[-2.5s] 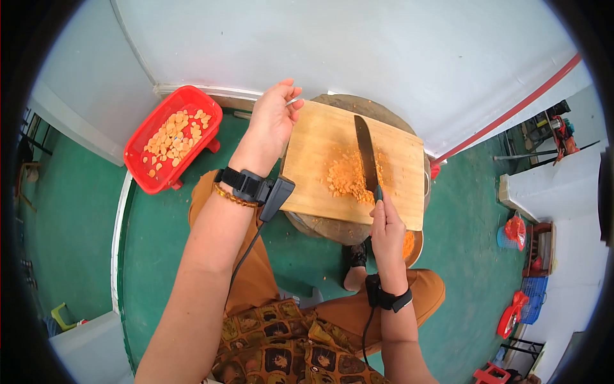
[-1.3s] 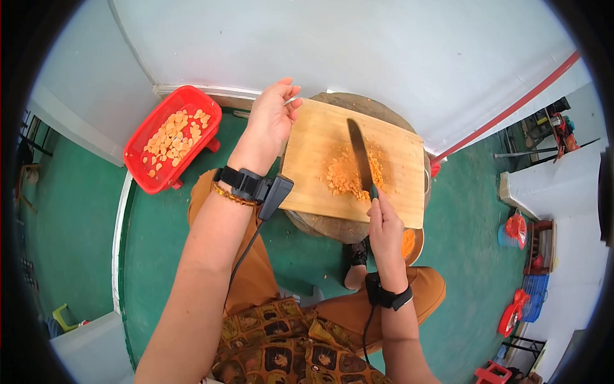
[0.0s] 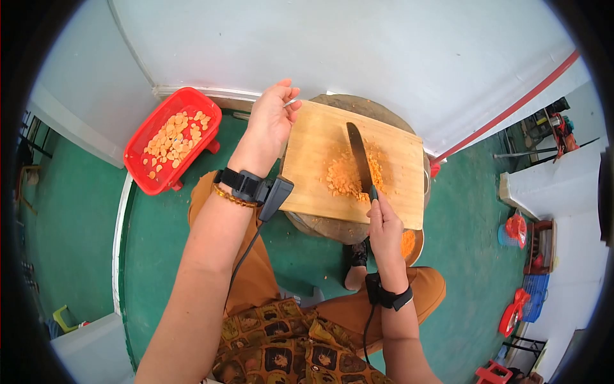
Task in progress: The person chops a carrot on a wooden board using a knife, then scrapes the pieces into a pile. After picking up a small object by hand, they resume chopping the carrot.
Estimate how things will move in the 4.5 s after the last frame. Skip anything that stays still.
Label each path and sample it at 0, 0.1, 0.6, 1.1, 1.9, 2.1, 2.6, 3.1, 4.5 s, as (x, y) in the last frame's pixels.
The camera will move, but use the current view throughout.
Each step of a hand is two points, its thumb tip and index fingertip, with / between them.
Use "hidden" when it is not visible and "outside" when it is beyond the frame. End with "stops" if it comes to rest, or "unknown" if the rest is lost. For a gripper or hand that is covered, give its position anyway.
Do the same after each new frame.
black kitchen knife: (362, 162) (364, 157) (362, 161) (362, 161) (360, 162) (364, 158) (362, 160) (357, 163) (372, 173)
right hand: (374, 203)/(376, 191) (374, 204)/(376, 191) (374, 203)/(376, 191) (375, 202)/(376, 190) (375, 204)/(377, 192) (375, 204)/(377, 191) (374, 203)/(375, 192) (373, 204)/(373, 193) (378, 218)/(381, 206)

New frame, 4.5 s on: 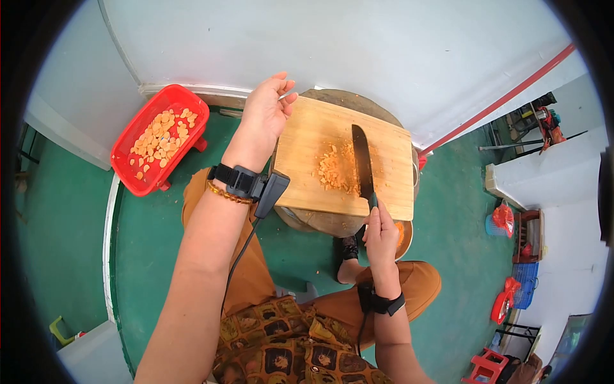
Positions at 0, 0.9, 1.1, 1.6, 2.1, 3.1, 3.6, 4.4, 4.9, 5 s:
black kitchen knife: (364, 166) (373, 157) (367, 161) (366, 157) (365, 150) (364, 145) (369, 149) (367, 156) stops
left hand: (285, 81)/(283, 73) (269, 79)/(267, 72) (268, 79)/(267, 72) (275, 82)/(273, 74) (283, 84)/(280, 76) stops
right hand: (372, 210)/(373, 198) (376, 198)/(377, 187) (376, 197)/(376, 187) (378, 193)/(379, 182) (374, 193)/(374, 181) (374, 189)/(374, 177) (377, 191)/(377, 180) stops

